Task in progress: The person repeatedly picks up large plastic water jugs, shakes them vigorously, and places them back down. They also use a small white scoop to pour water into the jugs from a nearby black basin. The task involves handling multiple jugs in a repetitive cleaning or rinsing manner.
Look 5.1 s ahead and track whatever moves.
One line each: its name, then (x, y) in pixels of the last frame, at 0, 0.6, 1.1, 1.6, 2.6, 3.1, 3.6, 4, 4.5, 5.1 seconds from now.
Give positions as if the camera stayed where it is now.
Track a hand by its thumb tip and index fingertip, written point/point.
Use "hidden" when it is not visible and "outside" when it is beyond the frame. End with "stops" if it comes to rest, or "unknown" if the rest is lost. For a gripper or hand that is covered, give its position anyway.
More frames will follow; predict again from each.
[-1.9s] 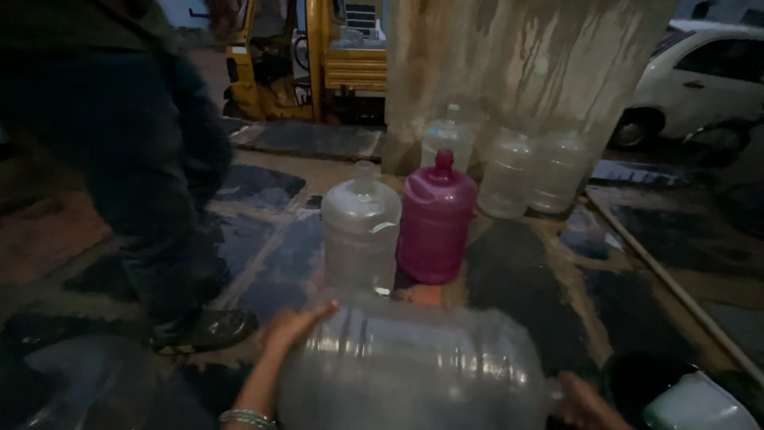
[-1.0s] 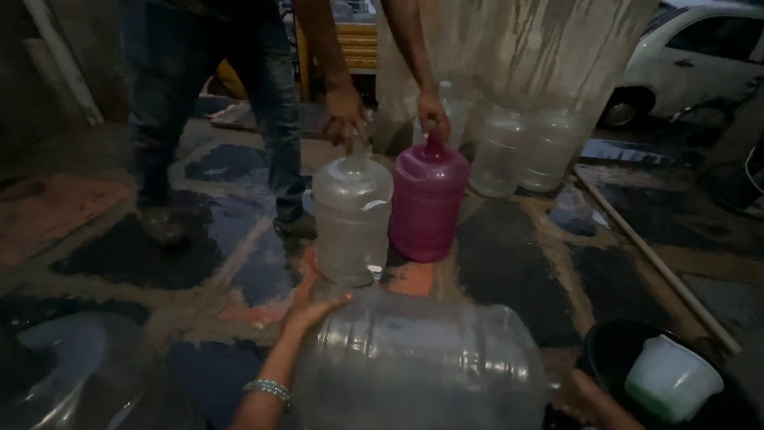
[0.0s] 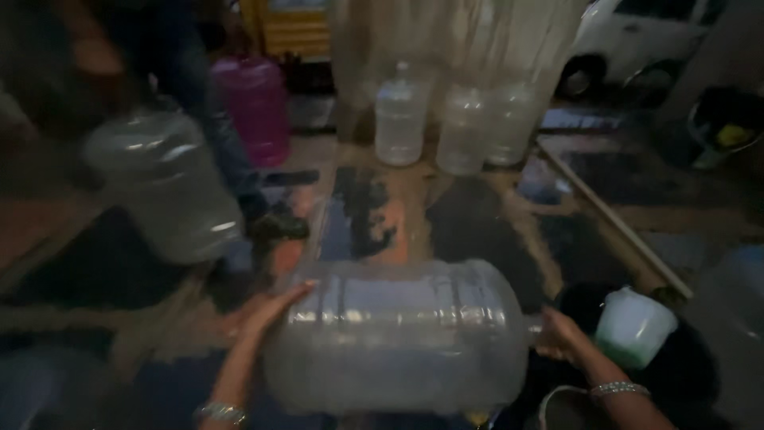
large clear plastic water jug: (400, 338) (407, 292) (393, 260) (404, 287) (407, 312) (417, 233) (414, 335) (404, 237) (475, 285) (501, 219)
left hand: (295, 291)/(271, 285) (291, 287)/(273, 268) (251, 270)/(236, 251) (300, 281)/(271, 255) (313, 286)/(294, 278) (278, 262)/(268, 231) (332, 289)/(305, 286) (297, 236)/(267, 193) (533, 270)/(508, 177) (508, 207)/(548, 104)
right hand: (547, 301)/(533, 312) (554, 294)/(536, 302) (568, 269)/(545, 270) (552, 293)/(533, 296) (562, 303)/(546, 309) (608, 252)/(593, 252) (565, 320)/(546, 326) (579, 279)/(556, 273) (470, 366)/(453, 353) (451, 326)/(439, 315)

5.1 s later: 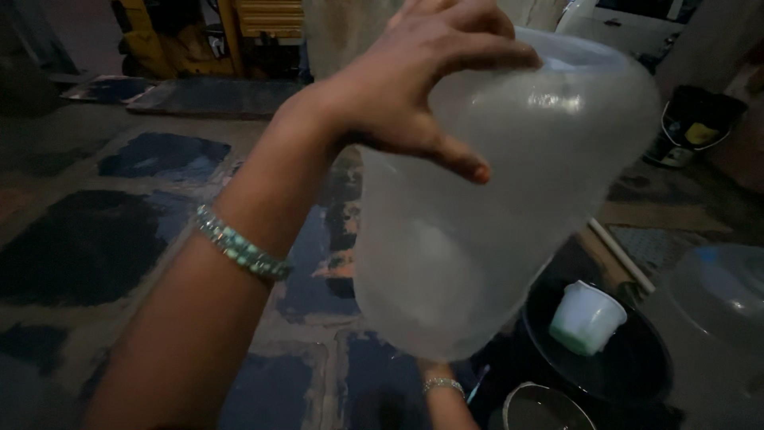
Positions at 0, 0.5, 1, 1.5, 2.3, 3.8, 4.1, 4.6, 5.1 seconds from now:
large clear plastic water jug: (483, 197) (574, 164) (582, 173) (652, 236) (668, 209) (464, 145) (384, 256) (392, 304) (403, 280)
small white plastic scoop: (585, 319) (585, 319) (585, 319) (585, 319) (585, 319) (585, 319) (585, 319) (576, 305) (596, 321)
left hand: (489, 183)/(545, 54) (411, 332)/(387, 289) (539, 323)/(506, 282) (575, 370)/(547, 328) (601, 363)/(575, 322) (549, 281)/(553, 273) (421, 220)/(434, 225) (379, 249)/(424, 246) (380, 252)/(436, 266)
right hand: (428, 307)/(417, 295) (463, 311)/(453, 298) (539, 324)/(532, 309) (578, 395)/(565, 381) (589, 352)/(569, 331) (539, 384)/(543, 401) (517, 383)/(529, 396) (559, 295)/(591, 294) (534, 324)/(541, 313)

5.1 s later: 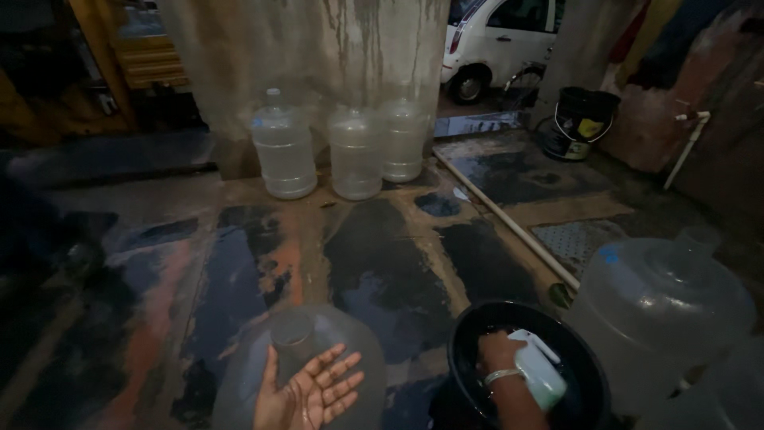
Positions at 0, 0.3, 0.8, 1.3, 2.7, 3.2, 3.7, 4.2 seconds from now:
large clear plastic water jug: (304, 376) (313, 374) (312, 425) outside outside outside (304, 412) (234, 382)
small white plastic scoop: (535, 368) (508, 367) (503, 339) (349, 371) (423, 356) outside stops
left hand: (270, 345)/(344, 347) (285, 350)/(292, 342) (344, 358)/(295, 336) (349, 385)/(299, 349) outside/(248, 390) outside/(234, 418) outside outside
right hand: (481, 365)/(487, 348) (480, 359)/(492, 354) (498, 316)/(518, 312) (376, 357)/(391, 325) (419, 374)/(433, 351) (284, 375)/(322, 325) (290, 268)/(340, 237) (203, 255)/(268, 205)

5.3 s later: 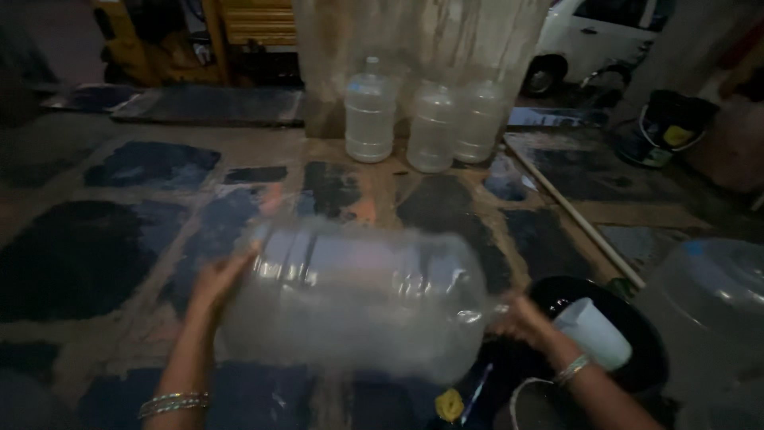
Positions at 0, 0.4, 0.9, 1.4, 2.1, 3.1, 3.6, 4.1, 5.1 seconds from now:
large clear plastic water jug: (358, 299) (393, 245) (375, 319) (360, 232) (349, 209) (400, 228) (387, 328) (374, 238) (388, 231)
left hand: (245, 241)/(240, 255) (230, 248)/(236, 222) (268, 277)/(258, 282) (267, 265)/(219, 232) (166, 250)/(179, 249) (258, 278)/(226, 234) (300, 297)/(261, 279) (268, 292)/(211, 239) (273, 291)/(221, 232)
right hand: (506, 294)/(491, 307) (550, 240)/(532, 239) (529, 279)/(515, 285) (539, 255)/(519, 254) (583, 217)/(554, 222) (598, 240)/(570, 235) (527, 277)/(515, 296) (582, 242)/(550, 243) (583, 257)/(562, 252)

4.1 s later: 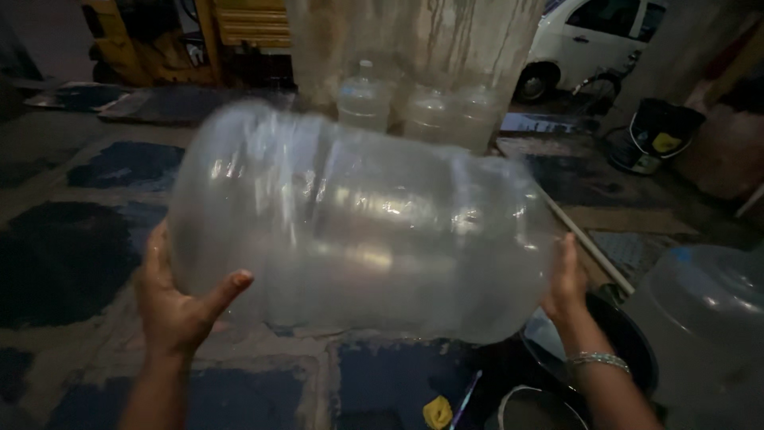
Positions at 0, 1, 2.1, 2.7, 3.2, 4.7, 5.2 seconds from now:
large clear plastic water jug: (358, 227) (373, 220) (372, 263) (371, 195) (366, 352) (360, 201) (360, 346)
left hand: (243, 279)/(186, 224) (248, 277)/(195, 216) (263, 266)/(247, 255) (189, 252)/(186, 220) (286, 295)/(244, 301) (176, 266)/(151, 203) (289, 292)/(246, 280)
right hand: (569, 236)/(537, 237) (569, 251)/(549, 247) (524, 272)/(508, 284) (579, 219)/(551, 217) (508, 304)/(502, 320) (579, 226)/(549, 213) (498, 308)/(495, 322)

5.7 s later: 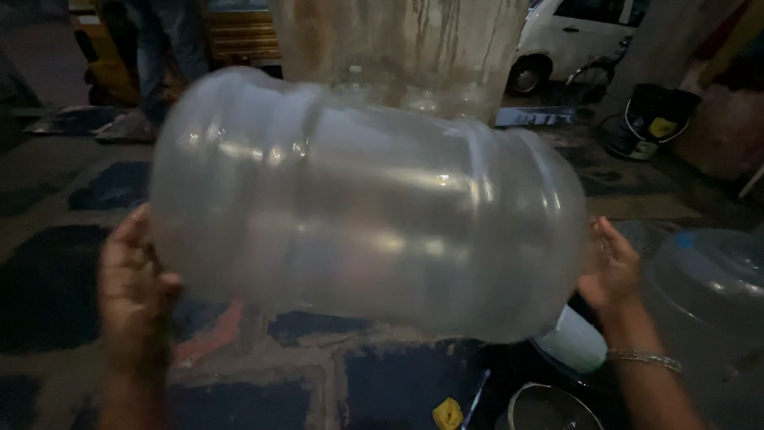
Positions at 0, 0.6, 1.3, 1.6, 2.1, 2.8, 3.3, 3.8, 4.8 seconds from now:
large clear plastic water jug: (368, 209) (367, 334) (541, 169) (542, 181) (473, 196) (438, 153) (479, 127) (393, 215) (427, 109)
left hand: (181, 270)/(154, 217) (292, 290)/(254, 280) (437, 365)/(387, 280) (507, 321)/(485, 290) (479, 306)/(473, 301) (434, 289)/(447, 286) (402, 287)/(425, 285) (405, 297)/(428, 292) (395, 303)/(414, 293)
right hand: (601, 218)/(578, 226) (518, 299)/(507, 312) (473, 297)/(459, 289) (484, 305)/(471, 297) (504, 308)/(494, 294) (514, 362)/(499, 357) (460, 285)/(446, 277) (432, 298)/(421, 288) (424, 292)/(419, 278)

